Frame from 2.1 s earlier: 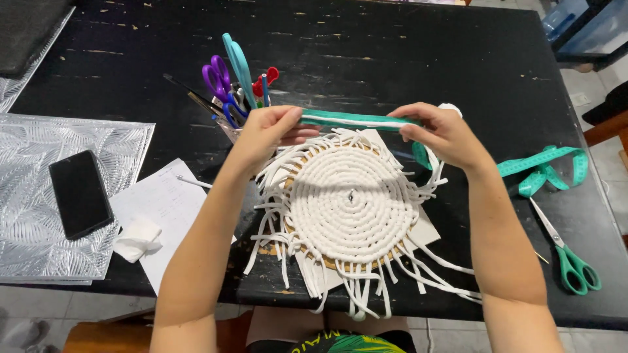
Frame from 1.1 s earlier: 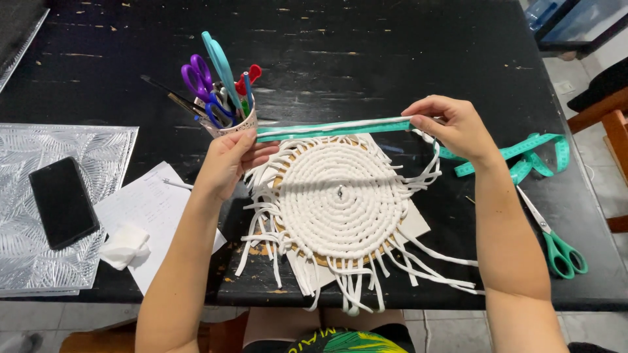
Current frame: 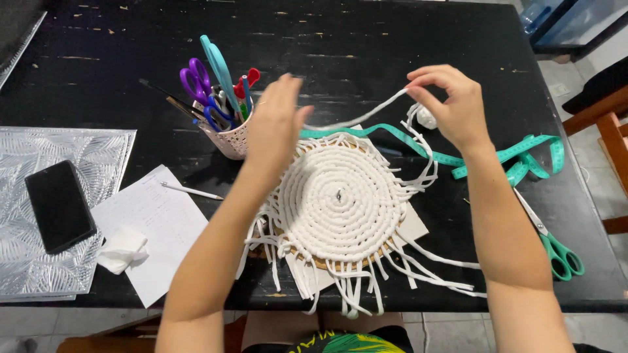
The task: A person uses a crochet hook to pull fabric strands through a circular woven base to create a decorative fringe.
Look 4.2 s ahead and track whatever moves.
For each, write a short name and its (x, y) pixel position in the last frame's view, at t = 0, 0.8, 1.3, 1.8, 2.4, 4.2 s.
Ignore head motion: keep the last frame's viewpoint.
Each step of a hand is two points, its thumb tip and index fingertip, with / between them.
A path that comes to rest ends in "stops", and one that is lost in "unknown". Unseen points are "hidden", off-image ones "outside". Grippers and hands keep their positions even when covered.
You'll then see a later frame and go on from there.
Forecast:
white fabric strand: (363, 117) (393, 48) (341, 133) (315, 131) (348, 66) (309, 153)
green-handled scissors: (546, 235) (546, 235) (546, 235) (546, 235) (549, 235) (432, 168)
left hand: (311, 109)/(300, 80) (380, 10)/(396, 11) (296, 85)/(298, 92) (320, 82)/(315, 97) outside/(327, 13) (259, 33)/(265, 106)
right hand: (408, 88)/(410, 89) (398, 82)/(375, 61) (384, 141)/(379, 157) (382, 150)/(373, 136) (570, 258)/(563, 238) (426, 192)/(435, 178)

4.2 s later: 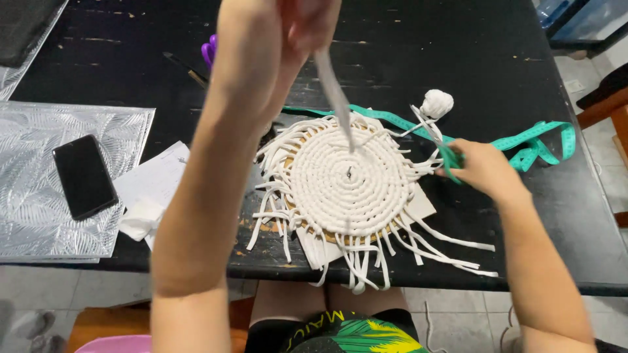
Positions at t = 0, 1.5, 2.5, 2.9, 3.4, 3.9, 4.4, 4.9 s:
white fabric strand: (334, 93) (314, 284) (325, 254) (329, 255) (326, 251) (324, 246) (319, 253) (313, 260)
green-handled scissors: (442, 147) (445, 170) stops
left hand: outside/(296, 48) (300, 294)/(313, 299) (332, 238)/(331, 252) (338, 232)/(334, 240) (328, 243)/(329, 252) (330, 231)/(329, 248) (337, 230)/(341, 238) (330, 227)/(344, 238)
right hand: (434, 174)/(443, 160) (330, 258)/(338, 258) (333, 238)/(336, 233) (337, 235)/(341, 232) (330, 243)/(325, 239) (336, 232)/(339, 227) (332, 238)/(331, 230) (310, 342)/(294, 330)

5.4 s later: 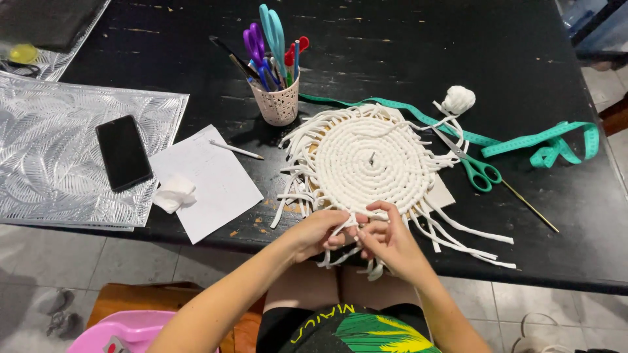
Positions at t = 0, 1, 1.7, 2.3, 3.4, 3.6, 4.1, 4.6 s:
left hand: (355, 211)/(362, 226) (357, 219)/(359, 239) (354, 228)/(352, 247) (354, 235)/(352, 255) (359, 216)/(358, 211) (358, 216)/(354, 213) (366, 240)/(376, 232) (364, 214)/(362, 211)
right hand: (362, 235)/(370, 210) (363, 224)/(363, 210) (360, 222)/(353, 223) (365, 217)/(361, 211) (371, 224)/(374, 218) (375, 234)/(381, 227) (378, 236)/(374, 226) (371, 226)/(369, 221)

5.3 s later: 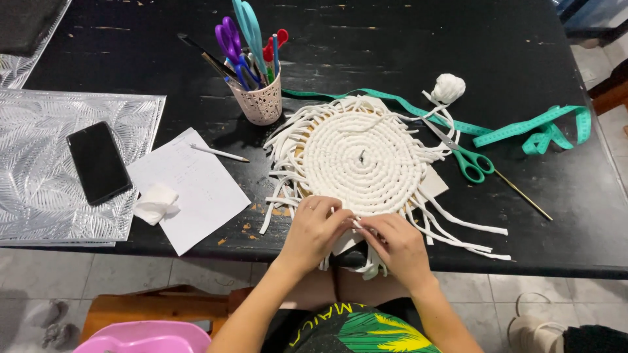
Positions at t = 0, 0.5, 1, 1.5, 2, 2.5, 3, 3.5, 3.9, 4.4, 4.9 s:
left hand: (351, 219)/(348, 216) (358, 237)/(350, 233) (344, 220)/(347, 221) (343, 226)/(343, 225) (347, 239)/(351, 235) (361, 213)/(360, 208) (360, 214)/(356, 215) (352, 220)/(352, 220) (360, 222)/(354, 222) (351, 223)/(351, 224) (338, 234)/(336, 245)
right hand: (361, 229)/(359, 224) (359, 232)/(362, 229) (368, 230)/(368, 220) (359, 222)/(364, 219) (361, 221)/(363, 220) (365, 219)/(371, 215) (363, 221)/(366, 216) (364, 222)/(366, 222) (363, 220)/(365, 224) (365, 226)/(366, 219) (367, 219)/(369, 219)

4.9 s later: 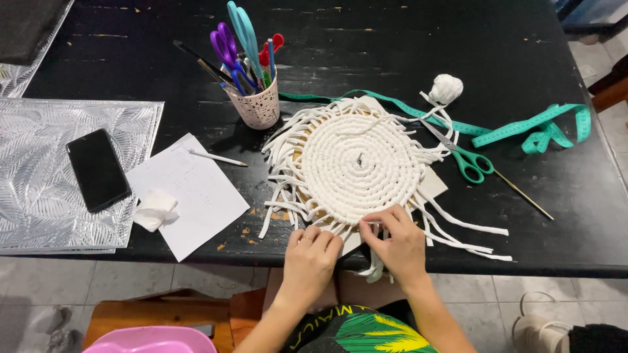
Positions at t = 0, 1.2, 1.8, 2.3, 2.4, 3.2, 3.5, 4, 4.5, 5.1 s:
left hand: (335, 237)/(333, 249) (367, 258)/(378, 261) (363, 217)/(360, 219) (359, 223)/(352, 225) (361, 230)/(355, 227) (346, 224)/(347, 225) (344, 224)/(348, 224) (349, 249)/(334, 264) (370, 221)/(371, 215) (367, 217)/(366, 215)
right hand: (364, 221)/(366, 221) (373, 234)/(370, 225) (374, 217)/(373, 210) (365, 230)/(364, 225) (366, 233)/(365, 226) (370, 235)/(371, 222) (372, 227)/(369, 221) (365, 222)/(369, 222) (368, 224)/(377, 214) (370, 224)/(371, 219)

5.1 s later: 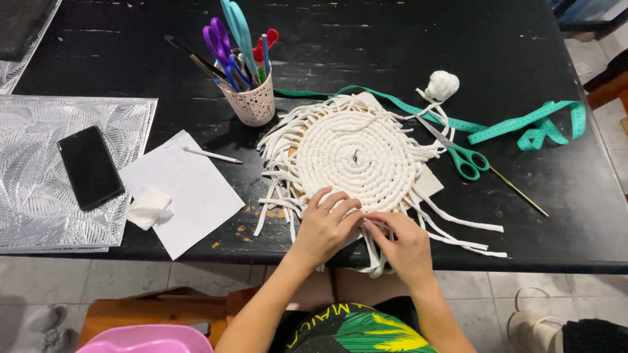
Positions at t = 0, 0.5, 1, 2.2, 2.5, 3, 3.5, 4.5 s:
left hand: (363, 215)/(361, 214) (361, 226)/(354, 225) (351, 228)/(355, 225) (353, 218)/(347, 222) (359, 248)/(363, 237) (369, 243)/(373, 228) (369, 268)/(371, 278) (360, 221)/(357, 221)
right hand: (365, 222)/(366, 217) (363, 227)/(367, 226) (371, 226)/(365, 217) (367, 245)/(384, 246) (376, 239)/(380, 237) (378, 236)/(380, 226) (375, 225)/(371, 224) (365, 234)/(368, 229)

